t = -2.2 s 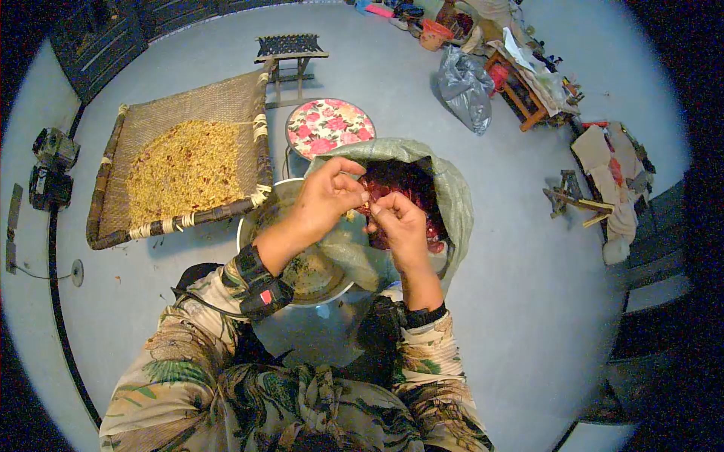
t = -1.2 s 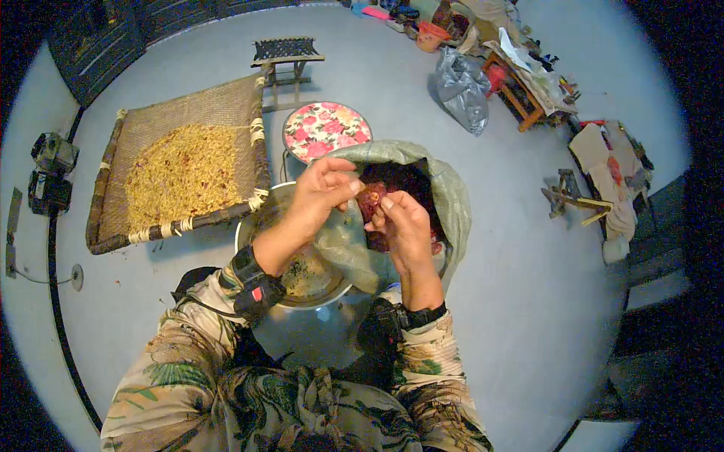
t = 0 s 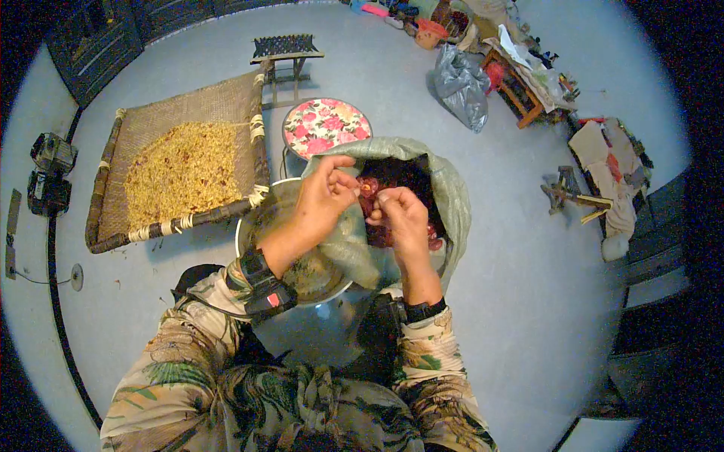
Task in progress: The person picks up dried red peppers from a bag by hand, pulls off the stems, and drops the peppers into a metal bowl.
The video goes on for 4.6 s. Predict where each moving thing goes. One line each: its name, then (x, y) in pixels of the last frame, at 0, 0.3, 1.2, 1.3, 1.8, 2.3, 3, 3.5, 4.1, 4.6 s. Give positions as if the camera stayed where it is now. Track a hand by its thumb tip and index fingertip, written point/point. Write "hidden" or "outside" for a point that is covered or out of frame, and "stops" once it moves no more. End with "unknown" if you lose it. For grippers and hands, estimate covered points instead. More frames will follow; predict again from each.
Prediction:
left hand: (357, 194)/(353, 163) (356, 193)/(353, 165) (331, 230)/(334, 222) (337, 249)/(339, 239) (392, 320)/(392, 306) (387, 336)/(387, 323) (370, 333)/(368, 323) (365, 334)/(363, 325) (325, 272)/(323, 270) (325, 262)/(322, 260)
right hand: (382, 197)/(380, 198) (387, 199)/(391, 184) (397, 203)/(401, 198) (391, 207)/(396, 201) (375, 218)/(381, 213) (372, 221)/(376, 217) (367, 220)/(370, 216) (375, 220)/(378, 218) (377, 246)/(394, 225) (397, 218)/(399, 215)

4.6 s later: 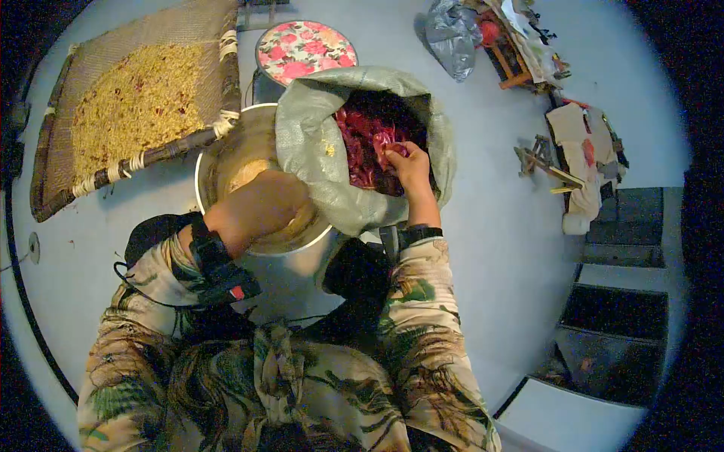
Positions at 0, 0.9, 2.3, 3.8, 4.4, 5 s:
left hand: (299, 199)/(296, 196) (318, 184)/(317, 180) stops
right hand: (389, 152)/(391, 149) (403, 134)/(406, 124) (398, 152)/(399, 151) (416, 144)/(419, 139) (420, 136)/(417, 139) (420, 172)/(428, 167)

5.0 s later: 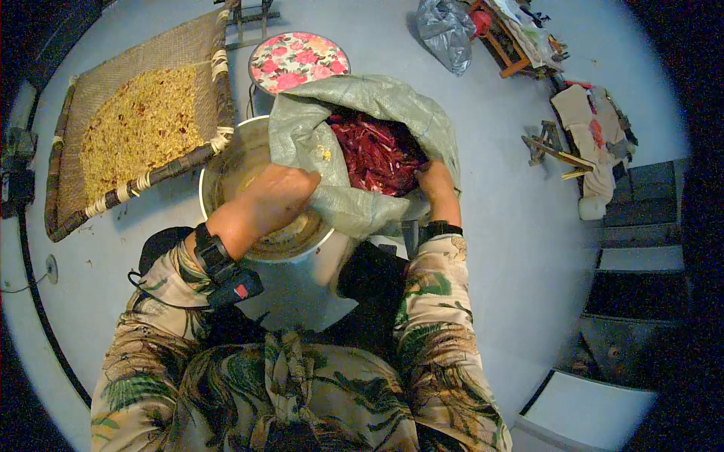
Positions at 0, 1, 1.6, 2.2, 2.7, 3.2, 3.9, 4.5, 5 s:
dried red pepper: hidden hidden (377, 130) (369, 135) (364, 132) (359, 131) (355, 129) (353, 116) (358, 125)
left hand: (304, 193)/(304, 188) (304, 195)/(308, 188) (339, 180)/(344, 141) (368, 164)/(364, 131) (345, 141)/(345, 115) (353, 142)/(350, 121) (353, 138)/(347, 121) (352, 130)/(343, 108) (354, 139)/(351, 116)
right hand: (416, 169)/(425, 164) (400, 142)/(401, 149) (385, 136)/(390, 131) (369, 138)/(371, 130) (360, 142)/(368, 122) (370, 143)/(371, 130) (368, 141)/(367, 128) (372, 133)/(376, 127) (367, 133)/(363, 133)

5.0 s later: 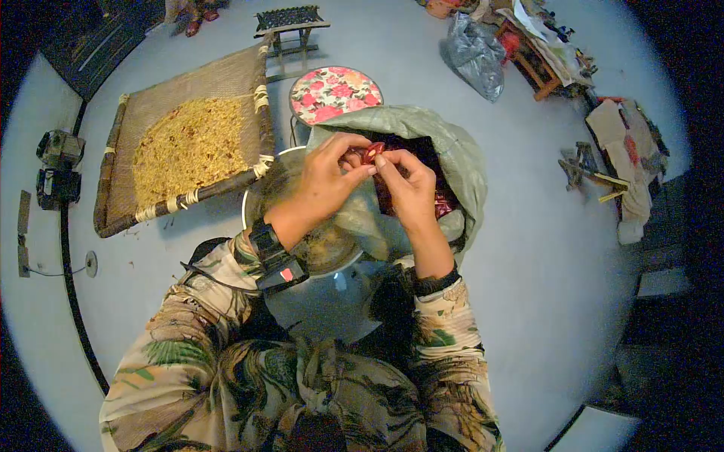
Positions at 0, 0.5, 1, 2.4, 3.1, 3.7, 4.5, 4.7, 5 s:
dried red pepper: (372, 154) (376, 148) (370, 158) (369, 160) (371, 157) (364, 167) (363, 164) (361, 163) (361, 158)
left hand: (369, 166)/(366, 146) (368, 163)/(365, 142) (361, 161)/(357, 141) (361, 157)/(359, 134) (362, 160)/(353, 131) (361, 169)/(350, 133) (357, 176)/(359, 139) (353, 174)/(354, 140) (355, 170)/(357, 142)
right hand: (380, 160)/(378, 161) (378, 159)/(378, 161) (374, 163)/(372, 166) (376, 163)/(372, 168) (378, 160)/(375, 163) (367, 170)/(369, 173) (368, 165)/(366, 172) (365, 169)/(364, 177) (394, 179)/(400, 184)

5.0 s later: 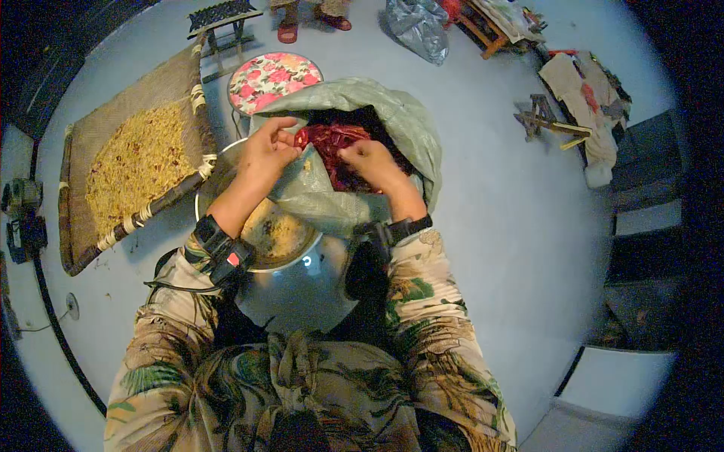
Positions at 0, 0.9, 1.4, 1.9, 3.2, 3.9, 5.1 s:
long dried red pepper: hidden hidden (357, 121) (328, 119) (321, 119) (305, 126) (306, 129)
left hand: (298, 151)/(296, 123) (289, 149)/(287, 123) (293, 147)/(293, 124) (309, 153)/(308, 127) (305, 136)/(305, 122) (289, 125)/(282, 100) (303, 139)/(294, 107)
right hand: (340, 154)/(348, 158) (369, 173)/(387, 158) (357, 131)/(361, 124) (358, 126)/(352, 125) (359, 117)/(353, 108) (333, 122)/(318, 117) (319, 138)/(321, 128)

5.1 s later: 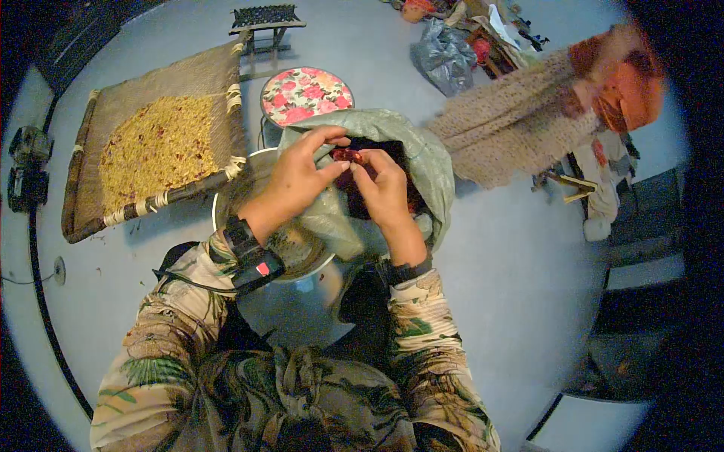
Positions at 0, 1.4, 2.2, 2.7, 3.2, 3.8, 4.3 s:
broad dried red pepper: hidden hidden (373, 172) (362, 162) (340, 147) (354, 147) (351, 149)
torn dried red pepper: hidden hidden (390, 160) (388, 137) (365, 142) (371, 150) hidden
left hand: (343, 164)/(340, 132) (328, 168)/(327, 160) (342, 177)/(342, 168) (360, 169)/(358, 148) (345, 155)/(342, 144) (362, 166)/(357, 137) (355, 165)/(350, 142)
right hand: (356, 166)/(359, 157) (405, 188)/(417, 192) (385, 166)/(392, 157) (390, 155)/(398, 140) (362, 153)/(370, 141) (378, 157)/(373, 148) (369, 162)/(370, 152)

